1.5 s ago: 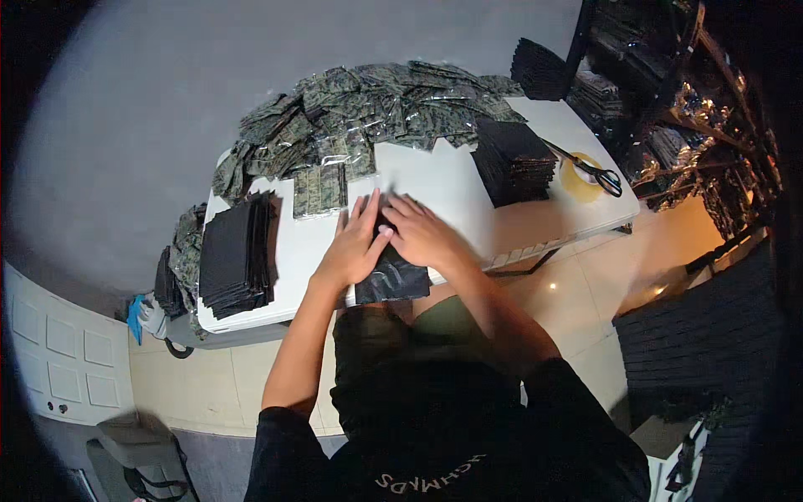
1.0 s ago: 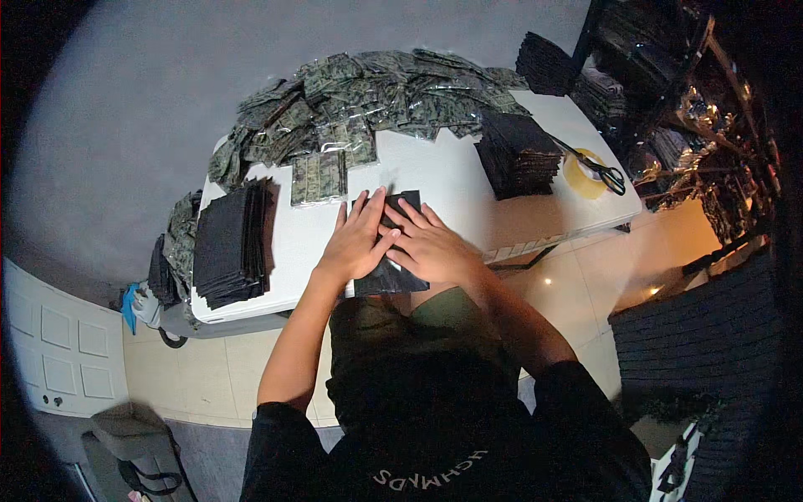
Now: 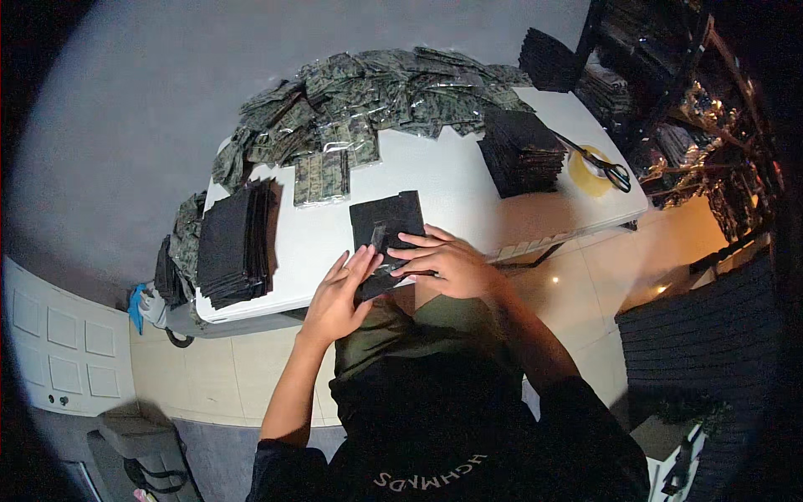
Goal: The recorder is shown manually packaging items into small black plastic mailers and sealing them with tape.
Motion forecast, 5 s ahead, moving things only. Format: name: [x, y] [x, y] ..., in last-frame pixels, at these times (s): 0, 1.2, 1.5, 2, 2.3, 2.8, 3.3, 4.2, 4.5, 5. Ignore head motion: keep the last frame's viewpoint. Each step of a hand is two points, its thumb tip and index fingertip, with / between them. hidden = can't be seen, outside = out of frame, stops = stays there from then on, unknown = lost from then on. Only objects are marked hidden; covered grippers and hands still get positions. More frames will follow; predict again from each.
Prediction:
strip of clear tape: [379, 235] [352, 196] [353, 198] [352, 199] [355, 197] [363, 211] [379, 218] [379, 224] [371, 226] [378, 224]
left hand: [373, 298]/[372, 245] [358, 238]/[343, 202] [357, 235]/[344, 205] [356, 234]/[345, 204] [357, 235]/[345, 204] [373, 248]/[354, 216] [406, 272]/[379, 232] [401, 278]/[377, 237] [389, 277]/[365, 236] [353, 257]/[343, 227]
right hand: [414, 283]/[396, 273] [412, 224]/[416, 225] [411, 223]/[419, 222] [410, 224]/[422, 219] [411, 227]/[423, 223] [411, 227]/[424, 224] [412, 224]/[424, 221] [411, 285]/[405, 243] [406, 284]/[403, 242] [396, 287]/[401, 243]

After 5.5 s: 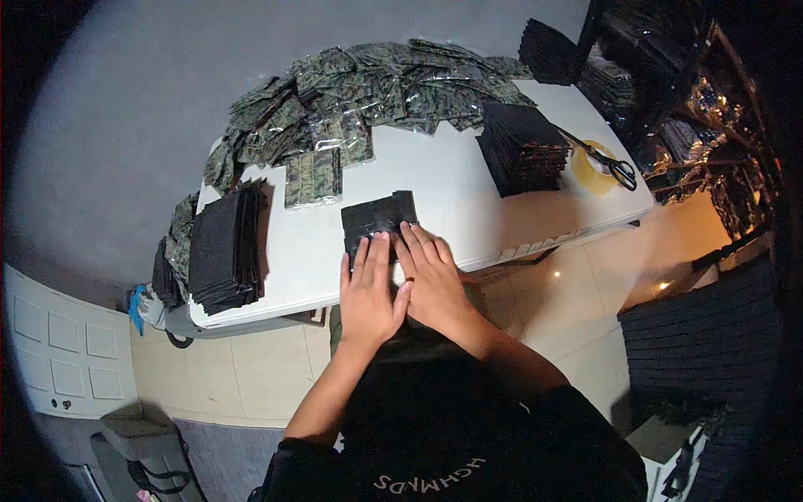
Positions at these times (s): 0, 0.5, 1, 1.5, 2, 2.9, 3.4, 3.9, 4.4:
left hand: [407, 283]/[383, 237] [369, 262]/[333, 222] [339, 243]/[370, 234] [343, 240]/[376, 230] [342, 241]/[376, 233] [344, 241]/[374, 235] [338, 231]/[373, 237] [328, 217]/[349, 232] [392, 257]/[388, 234]
right hand: [401, 283]/[400, 236] [396, 292]/[398, 237] [397, 292]/[395, 240] [395, 293]/[385, 246] unknown

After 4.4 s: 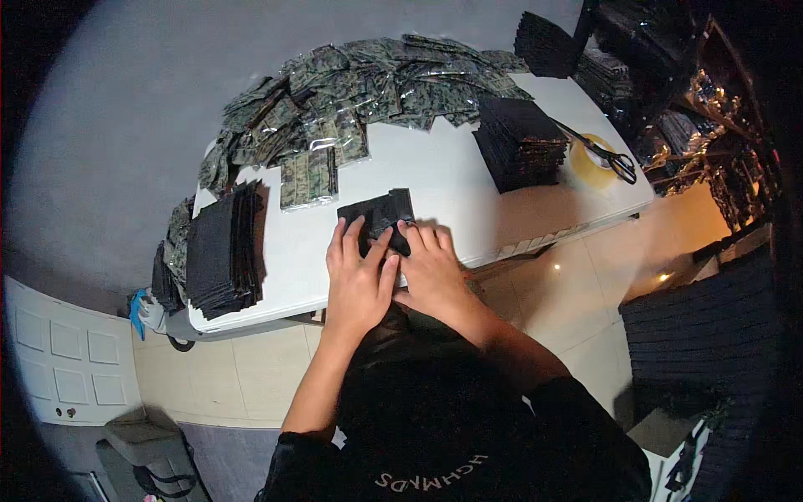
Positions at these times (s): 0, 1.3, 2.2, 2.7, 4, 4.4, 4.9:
black plastic mailer: [375, 225] [376, 228] [375, 246] [374, 242] [369, 242] [383, 212] [468, 162]
left hand: [390, 256]/[385, 233] [350, 231]/[350, 209] [369, 301]/[364, 275] [394, 249]/[370, 212] [353, 195]/[344, 206] [338, 144]/[330, 181] [404, 137]/[423, 157]
right hand: [396, 289]/[391, 249] [402, 249]/[390, 213] [423, 295]/[416, 273] [379, 246]/[381, 208] [380, 246]/[402, 191] [415, 187]/[420, 199] [514, 141]/[511, 157]

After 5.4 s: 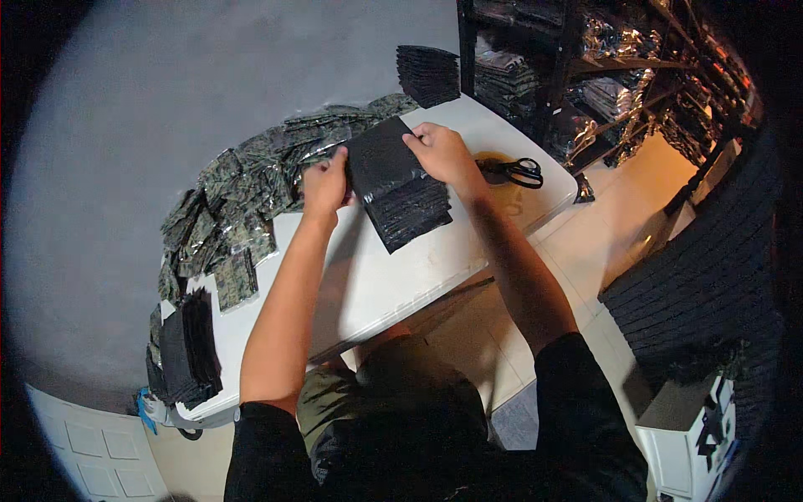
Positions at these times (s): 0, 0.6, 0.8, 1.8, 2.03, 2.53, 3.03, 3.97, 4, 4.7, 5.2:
black plastic mailer: [383, 158] [393, 173] [391, 174] [399, 173] [397, 174] [393, 174] [379, 175] stops
camouflage item in clear wrapper: [236, 280] [236, 280] [236, 280] [236, 280] [236, 280] [236, 280] [236, 280] [248, 273] [249, 272] [236, 307] [250, 330]
left hand: [336, 146]/[346, 173] [358, 158]/[350, 171] [369, 156]/[347, 141] [373, 181]/[366, 163] [380, 182]/[357, 169] [368, 182]/[370, 182] [336, 207]/[337, 198] [244, 309]/[258, 319] [245, 308]/[259, 317] [265, 325]/[248, 309] [279, 342]/[264, 317]
right hand: [404, 138]/[413, 144] [414, 155]/[419, 143] [391, 149]/[388, 133] [415, 161]/[412, 150] [426, 164]/[426, 160] [423, 157]/[425, 160] [423, 173]/[426, 150] [251, 264]/[253, 237] [250, 262]/[251, 235] [279, 319]/[263, 298] [286, 331]/[269, 304]

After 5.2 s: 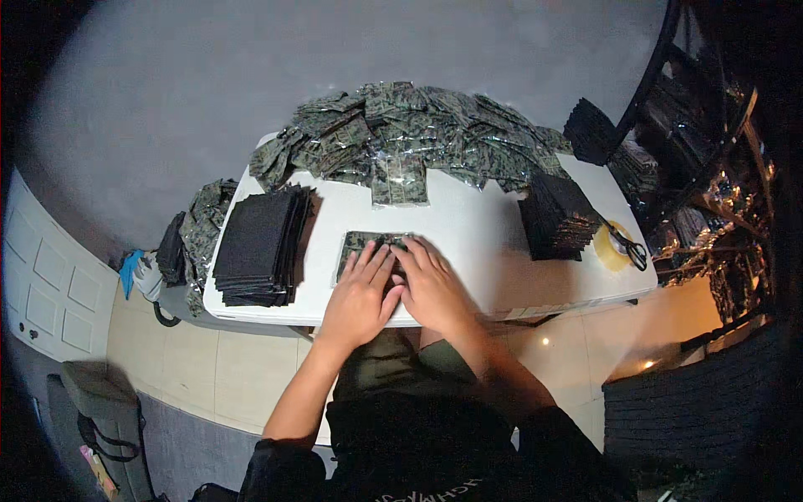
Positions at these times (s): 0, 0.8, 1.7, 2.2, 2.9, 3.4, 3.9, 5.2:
camouflage item in clear wrapper: [374, 260] [370, 252] [370, 258] [373, 255] [371, 254] [374, 256] [341, 249] [351, 238]
black plastic mailer: [252, 233] [252, 233] [252, 233] [252, 233] [252, 233] [252, 233] [252, 233] [404, 260]
left hand: [395, 287]/[388, 254] [402, 283]/[384, 241] [410, 282]/[388, 246] [390, 276]/[362, 242] [403, 284]/[379, 249] [370, 284]/[346, 251] [307, 295]/[302, 285] [347, 251]/[342, 239]
right hand: [401, 280]/[398, 245] [387, 280]/[396, 243] [389, 281]/[394, 240] [388, 282]/[395, 245] [384, 282]/[391, 244] [382, 286]/[387, 247] [352, 280]/[343, 249] [431, 252]/[430, 255]

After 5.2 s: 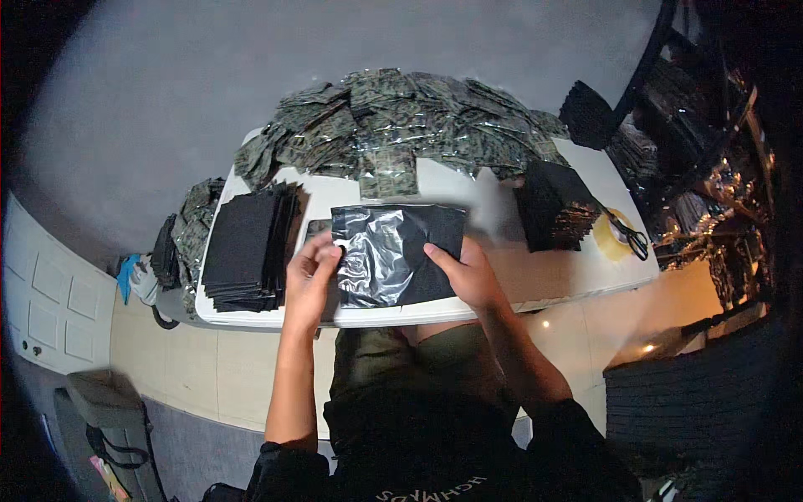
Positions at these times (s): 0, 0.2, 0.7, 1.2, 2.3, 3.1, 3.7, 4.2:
camouflage item in clear wrapper: [320, 235] [320, 235] [320, 235] [320, 235] [320, 235] [342, 247] [340, 248] [335, 247]
black plastic mailer: [398, 255] [423, 236] [438, 234] stops
left hand: [337, 248]/[333, 236] [372, 234]/[363, 249] [401, 236]/[390, 245] [403, 239]/[386, 248] [413, 241]/[405, 246] [360, 233]/[361, 217] [355, 254]/[363, 222] [403, 260]/[412, 243]
right hand: [426, 246]/[425, 249] [457, 227]/[461, 221] [394, 265]/[413, 221] [397, 263]/[413, 228] [420, 246]/[424, 228] [422, 244]/[428, 231] [422, 251]/[426, 237] [426, 250]/[432, 234]

